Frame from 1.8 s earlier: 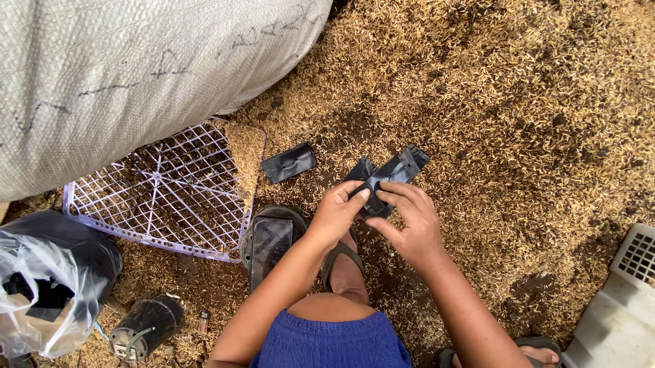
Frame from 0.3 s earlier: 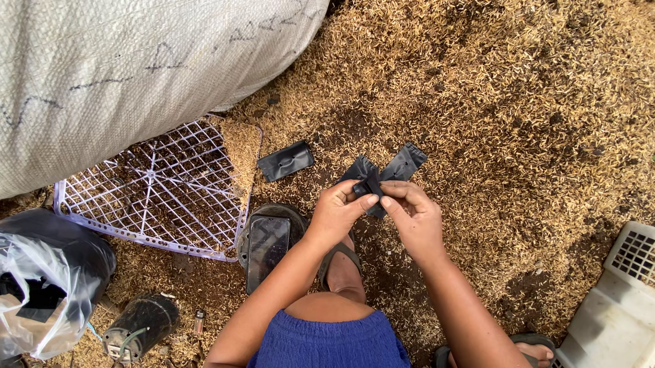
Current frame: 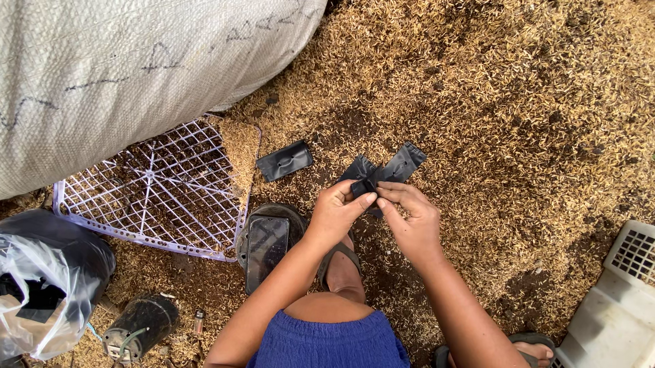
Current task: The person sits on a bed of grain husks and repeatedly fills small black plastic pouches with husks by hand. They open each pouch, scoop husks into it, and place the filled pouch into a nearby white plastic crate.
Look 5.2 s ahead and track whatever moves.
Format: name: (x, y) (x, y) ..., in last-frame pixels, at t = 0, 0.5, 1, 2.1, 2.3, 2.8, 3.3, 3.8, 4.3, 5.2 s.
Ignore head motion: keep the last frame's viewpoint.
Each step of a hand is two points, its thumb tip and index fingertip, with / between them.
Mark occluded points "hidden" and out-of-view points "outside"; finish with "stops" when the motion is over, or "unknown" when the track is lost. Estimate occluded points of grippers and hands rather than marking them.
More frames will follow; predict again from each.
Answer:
small black plastic pouch: hidden (379, 173) (382, 182) (390, 163) (390, 163) (390, 163) (390, 163) hidden hidden hidden
small black plastic pouch: hidden hidden hidden hidden hidden (375, 194) (428, 170) (385, 170) stops
right hand: (382, 202)/(380, 191) (387, 197)/(384, 194) (387, 198)/(388, 182) (380, 199)/(381, 182) (381, 201)/(387, 187) (390, 199)/(382, 190) (445, 166)/(440, 165) (381, 202)/(381, 184) stops

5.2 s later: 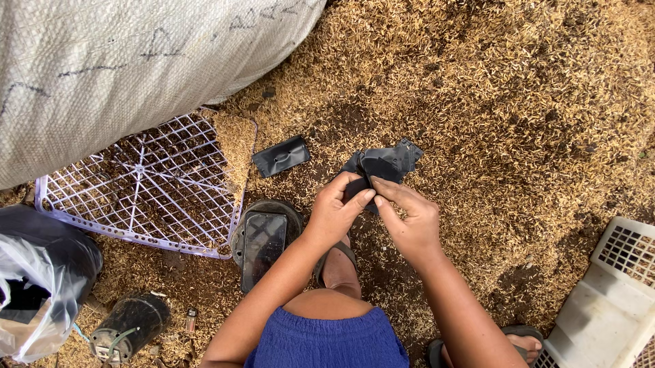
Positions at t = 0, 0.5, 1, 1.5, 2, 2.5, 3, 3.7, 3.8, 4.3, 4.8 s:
stack of flat black plastic pouches: (359, 189) (362, 185) (361, 185) (364, 185) (350, 184) (337, 175) (355, 181) (356, 194) stops
small black plastic pouch: hidden hidden hidden hidden (395, 173) (385, 184) (390, 169) hidden hidden hidden hidden
small black plastic pouch: hidden hidden hidden hidden hidden hidden hidden (390, 185) (411, 173) (390, 163) (390, 163)
left hand: (372, 191)/(367, 191) (369, 190)/(366, 190) (368, 190)/(365, 189) (374, 198)/(370, 183) (358, 192)/(358, 179) (338, 179)/(336, 178) (362, 188)/(360, 188) (361, 186)/(350, 202) (354, 188)/(355, 198) (357, 185)/(360, 193) (355, 185)/(361, 191)
right hand: (381, 199)/(377, 183) (381, 200)/(381, 197) (377, 205)/(377, 198) (384, 200)/(385, 199) (408, 176)/(410, 171) (414, 177)/(419, 164) (365, 201)/(371, 187) (420, 172)/(412, 175) (434, 168)/(424, 172) (364, 207)/(367, 187) (372, 208)/(370, 184)

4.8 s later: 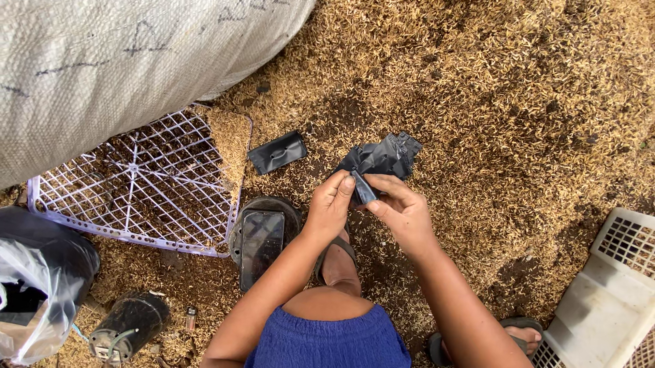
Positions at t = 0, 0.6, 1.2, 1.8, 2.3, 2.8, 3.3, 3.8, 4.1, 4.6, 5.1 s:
stack of flat black plastic pouches: (358, 188) (352, 188) (383, 161) (383, 161) (417, 212) (405, 203) (450, 276) stops
small black plastic pouch: hidden hidden (368, 192) (392, 182) (450, 170) (494, 167) (598, 229) outside outside (614, 155) outside
small black plastic pouch: (364, 189) (435, 163) (390, 157) (390, 157) hidden hidden hidden hidden hidden hidden hidden
left hand: (352, 180)/(359, 186) (344, 178)/(342, 193) (360, 183)/(358, 191) (370, 185)/(368, 181) (395, 241)/(405, 208) (393, 218)/(407, 185) (547, 197)/(547, 179) outside outside (602, 132)/(594, 122) outside
right hand: (371, 204)/(368, 179) (452, 151)/(447, 150) (364, 207)/(374, 186) (416, 170)/(416, 164) (466, 179)/(472, 163) (506, 179)/(514, 177) (641, 240)/(650, 221) outside outside (564, 277)/(544, 257) outside

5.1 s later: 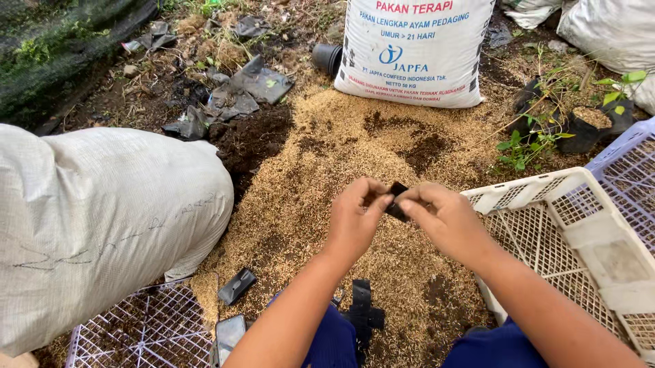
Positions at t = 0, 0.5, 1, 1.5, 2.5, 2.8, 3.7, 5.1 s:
left hand: (389, 199)/(384, 197) (400, 207)/(401, 200) (404, 206)/(399, 200) (390, 210)/(388, 194) (386, 209)/(387, 196) (375, 208)/(373, 189) (383, 206)/(384, 175) (384, 186)/(380, 186)
right hand: (410, 208)/(408, 206) (413, 207)/(411, 204) (408, 207)/(410, 208) (418, 189)/(415, 189) (411, 208)/(413, 197) (422, 208)/(419, 194) (412, 203)/(406, 191) (399, 204)/(404, 186)

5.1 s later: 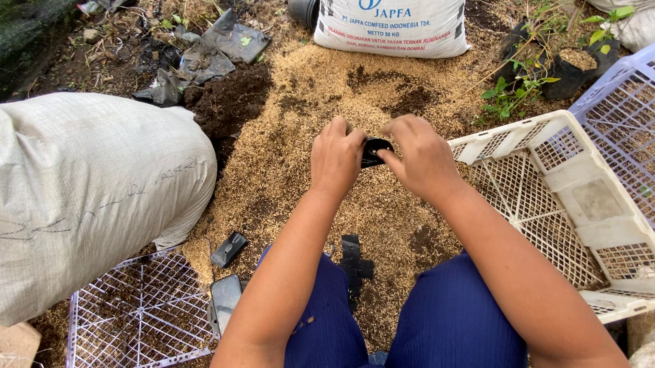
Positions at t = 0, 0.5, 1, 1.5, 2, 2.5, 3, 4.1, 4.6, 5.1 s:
small black plastic pouch: (376, 152) (386, 124) (388, 128) (385, 139) (379, 136) (391, 138) (386, 145) (371, 146) (381, 141) (377, 158)
left hand: (367, 140)/(362, 140) (388, 159)/(391, 135) (363, 143)/(359, 129) (359, 144)/(356, 137) (355, 142)/(348, 135) (361, 140)/(361, 138) (360, 140)/(357, 143) (350, 151)/(351, 136) (353, 143)/(349, 141) (373, 160)/(375, 154)
right hand: (381, 156)/(386, 137) (388, 155)/(383, 149) (391, 145)/(379, 140) (386, 147)/(375, 143) (381, 155)/(376, 152) (386, 151)/(376, 145) (378, 170)/(381, 160) (366, 166)/(374, 161) (368, 173)/(366, 150) (379, 180)/(376, 176)

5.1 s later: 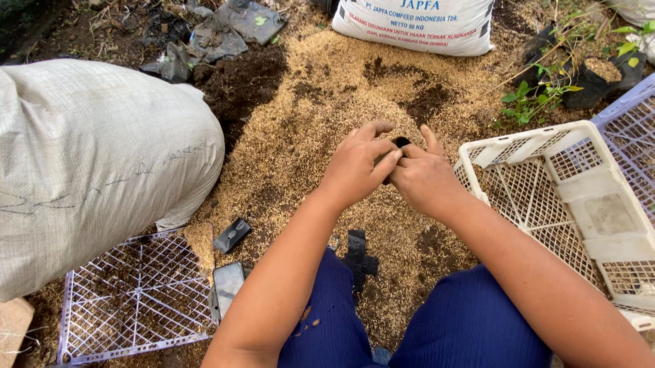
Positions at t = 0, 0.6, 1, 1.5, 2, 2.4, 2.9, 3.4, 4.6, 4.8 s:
small black plastic pouch: (397, 153) (381, 163) (328, 169) (285, 198) (290, 240) (320, 236) (338, 242) (335, 242) stops
handful of grain husks: hidden hidden hidden hidden hidden (368, 220) (356, 240) (336, 241) stops
left hand: (395, 155)/(396, 149) (374, 156)/(374, 148) (319, 156)/(319, 152) (270, 196)/(266, 193) (277, 245)/(273, 238) (311, 241)/(308, 236) (329, 244)/(333, 235) (327, 250)/(328, 236) (320, 249)/(322, 235) (321, 250)/(323, 234)
right hand: (395, 177)/(393, 172) (399, 185)/(393, 169) (476, 287)/(467, 282) (450, 279)/(448, 270) (333, 257)/(320, 239) (373, 228)/(359, 226) (351, 229)/(347, 229) (399, 198)/(407, 187) (375, 190)/(382, 164) (370, 234)/(361, 217)

